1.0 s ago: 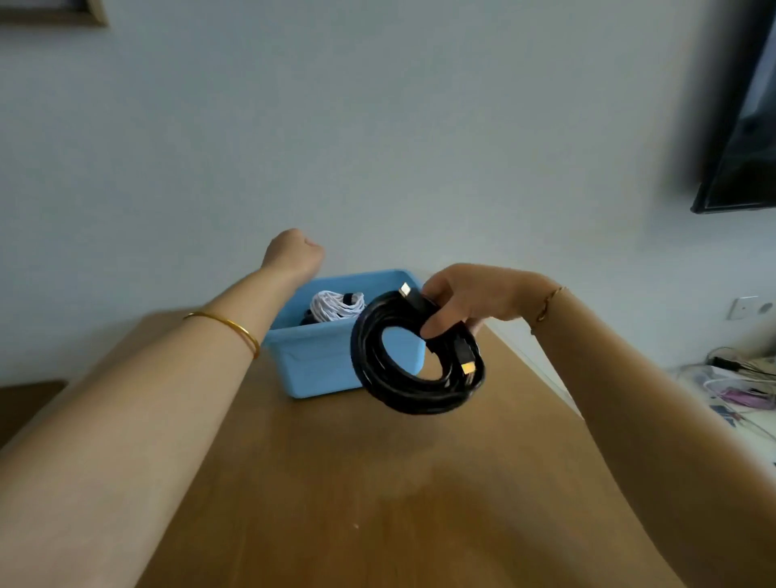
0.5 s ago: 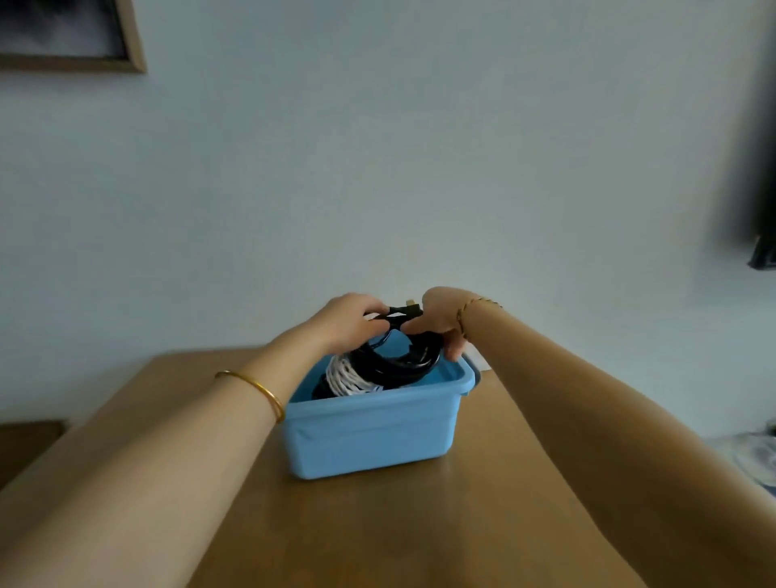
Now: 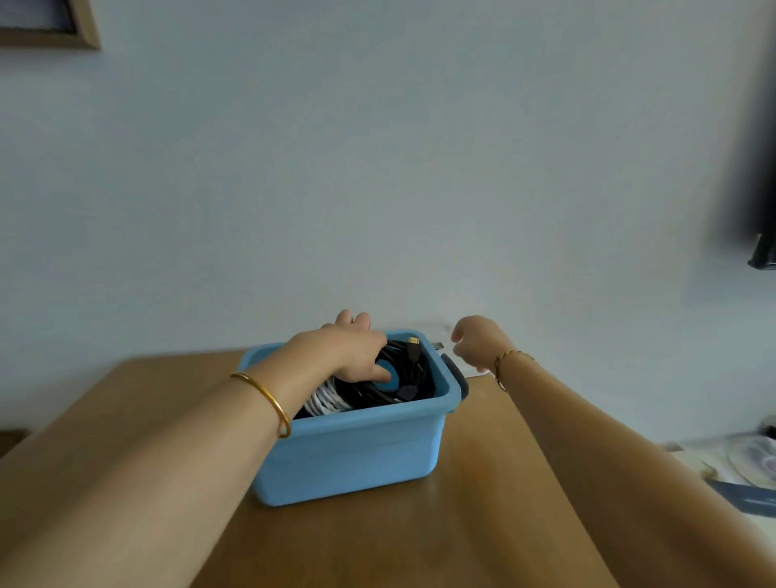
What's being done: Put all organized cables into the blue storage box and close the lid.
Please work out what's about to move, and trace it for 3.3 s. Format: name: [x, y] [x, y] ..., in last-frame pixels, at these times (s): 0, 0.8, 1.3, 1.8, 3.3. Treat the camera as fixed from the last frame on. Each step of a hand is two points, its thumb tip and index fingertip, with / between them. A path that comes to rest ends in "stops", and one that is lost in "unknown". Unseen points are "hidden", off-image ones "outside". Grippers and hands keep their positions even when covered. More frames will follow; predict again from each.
white box lid with gray handle: [453, 353] [468, 358] [434, 295] [327, 378] [342, 377]
left hand: [391, 372]/[379, 342] [386, 365]/[381, 343] [310, 305]/[306, 285] [240, 370]/[233, 383] [234, 373]/[218, 339]
right hand: [468, 345]/[462, 346] [437, 379]/[434, 362] [466, 311]/[469, 317] [364, 386]/[361, 377] [442, 360]/[457, 324]

